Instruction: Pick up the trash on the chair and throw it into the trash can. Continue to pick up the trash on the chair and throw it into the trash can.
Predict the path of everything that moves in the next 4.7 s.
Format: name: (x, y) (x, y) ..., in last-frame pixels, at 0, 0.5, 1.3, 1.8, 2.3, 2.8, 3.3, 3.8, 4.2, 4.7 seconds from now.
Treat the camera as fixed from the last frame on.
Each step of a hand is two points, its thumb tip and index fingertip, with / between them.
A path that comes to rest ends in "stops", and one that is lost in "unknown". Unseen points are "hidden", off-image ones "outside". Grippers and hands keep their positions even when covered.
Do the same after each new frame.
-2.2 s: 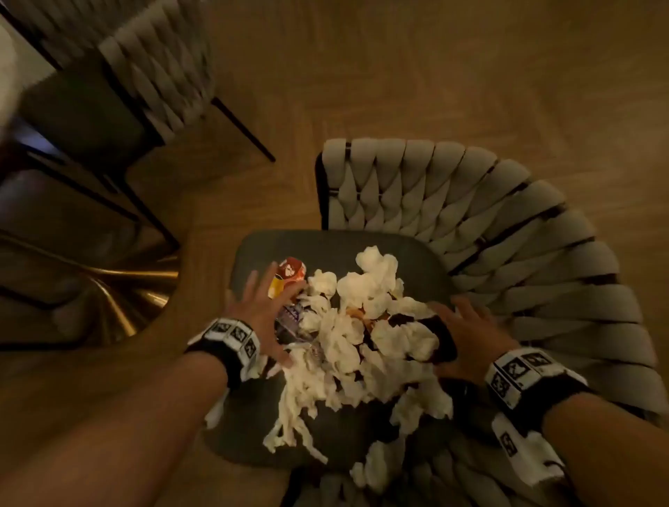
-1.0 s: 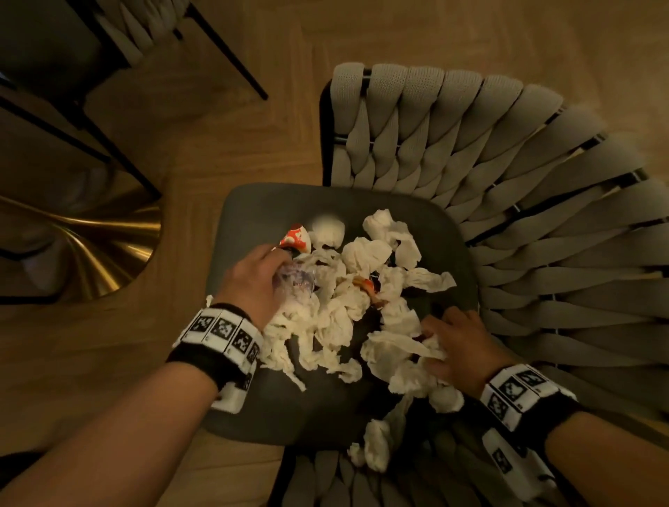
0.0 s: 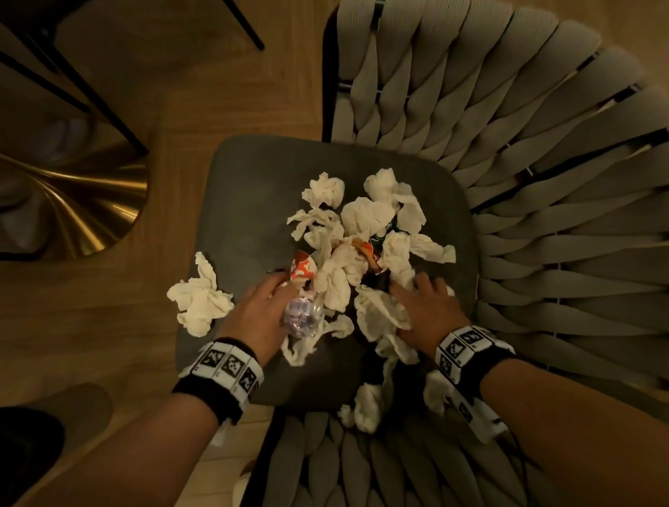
snack wrappers bunched with tissue: (302, 308) (253, 335) hidden outside outside hidden hidden hidden hidden hidden
long crumpled white tissue bunch: (383, 316) (435, 338) outside outside outside outside (6, 455) stops
left hand: (288, 320)/(297, 284) (240, 366)/(240, 305) unknown
right hand: (396, 336)/(389, 287) (458, 369)/(450, 308) unknown

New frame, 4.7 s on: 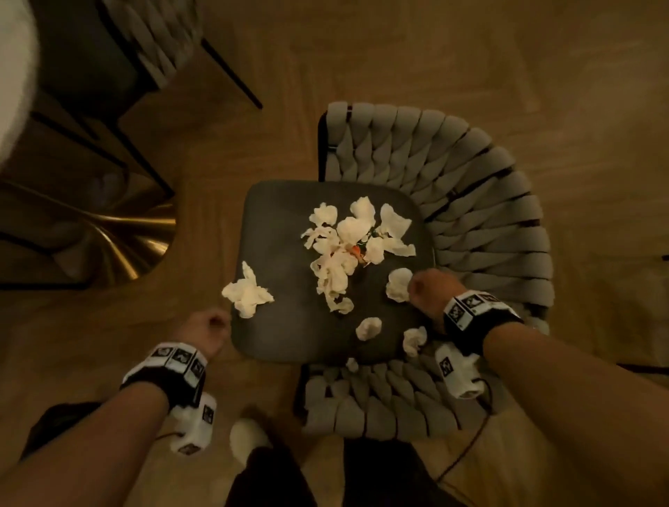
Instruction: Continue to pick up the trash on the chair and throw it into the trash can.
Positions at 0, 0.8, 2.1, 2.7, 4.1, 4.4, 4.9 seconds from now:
white tissues with orange scrap: (334, 272) (334, 272) (337, 273) (346, 273) outside outside (43, 446)
crumpled white tissue wad: (399, 284) (366, 337) (396, 335) (389, 221) (75, 401) outside (47, 449)
left hand: (229, 331)/(233, 324) (306, 337)/(309, 328) (341, 308)/(346, 284) (352, 304)/(354, 288) outside outside (46, 457)/(42, 447)
right hand: (411, 294)/(410, 293) (373, 337)/(352, 319) (396, 332)/(389, 326) (386, 252)/(376, 230) (98, 435)/(83, 398) outside (60, 467)/(51, 455)

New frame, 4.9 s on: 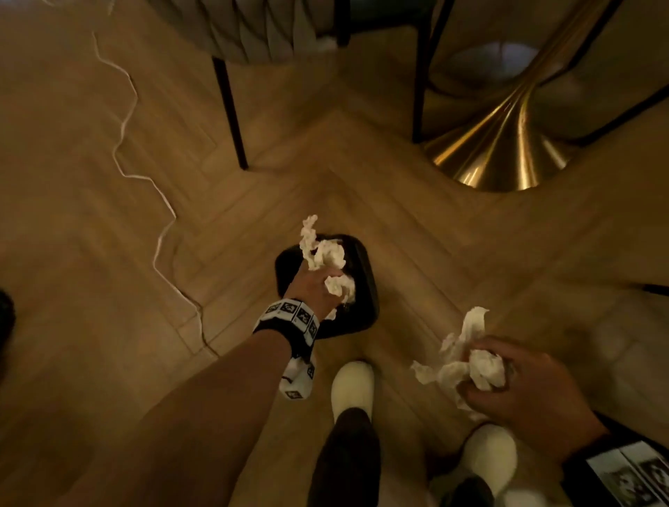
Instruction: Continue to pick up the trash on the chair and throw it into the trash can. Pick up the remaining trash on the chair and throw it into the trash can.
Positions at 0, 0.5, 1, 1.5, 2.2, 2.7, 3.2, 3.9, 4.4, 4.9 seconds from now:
white tissues with orange scrap: (329, 267) (321, 279) (321, 279) (321, 279) hidden hidden hidden hidden hidden hidden
crumpled white tissue wad: (470, 364) (358, 288) (325, 299) hidden hidden hidden hidden hidden hidden hidden
crumpled white tissue scraps: outside outside outside outside outside outside outside outside outside (516, 472)
left hand: (344, 294)/(342, 277) (306, 324)/(313, 319) (292, 350)/(301, 347) (656, 492)/(649, 476) outside outside outside outside outside outside
right hand: (456, 401)/(459, 371) (353, 316)/(356, 289) (345, 313)/(348, 299) outside outside outside outside outside outside outside

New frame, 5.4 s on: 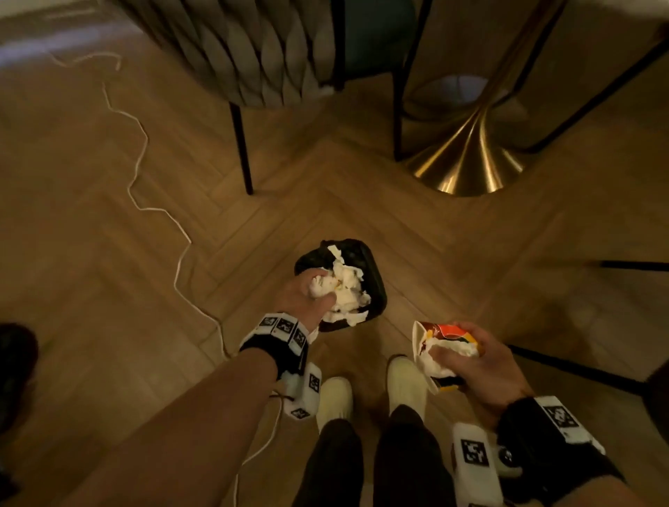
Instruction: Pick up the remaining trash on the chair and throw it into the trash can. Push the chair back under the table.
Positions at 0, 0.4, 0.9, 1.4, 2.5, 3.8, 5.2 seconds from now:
crushed colorful paper cup with tissue: (445, 353) (441, 340) (339, 280) stops
gray woven-back chair: (656, 395) (656, 395) (656, 395) (656, 395) (656, 395) outside (603, 252)
left hand: (337, 295)/(332, 277) (345, 306)/(333, 285) (277, 377)/(283, 375) (327, 420)/(342, 405) unknown
right hand: (431, 355)/(442, 325) (420, 336)/(433, 317) (333, 286)/(356, 264) (525, 424)/(521, 413) unknown

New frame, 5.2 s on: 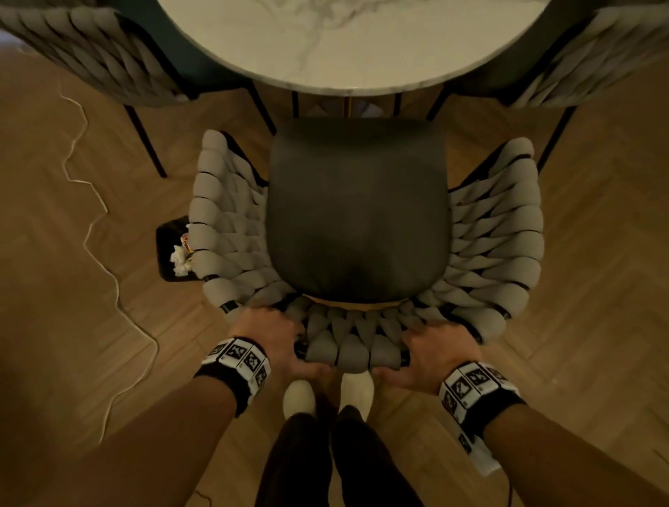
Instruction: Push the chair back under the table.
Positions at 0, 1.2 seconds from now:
gray woven-back chair: (361, 235) (348, 202)
left hand: (332, 371)/(306, 337) (281, 309)/(278, 288)
right hand: (374, 371)/(407, 344) (352, 298)/(373, 305)

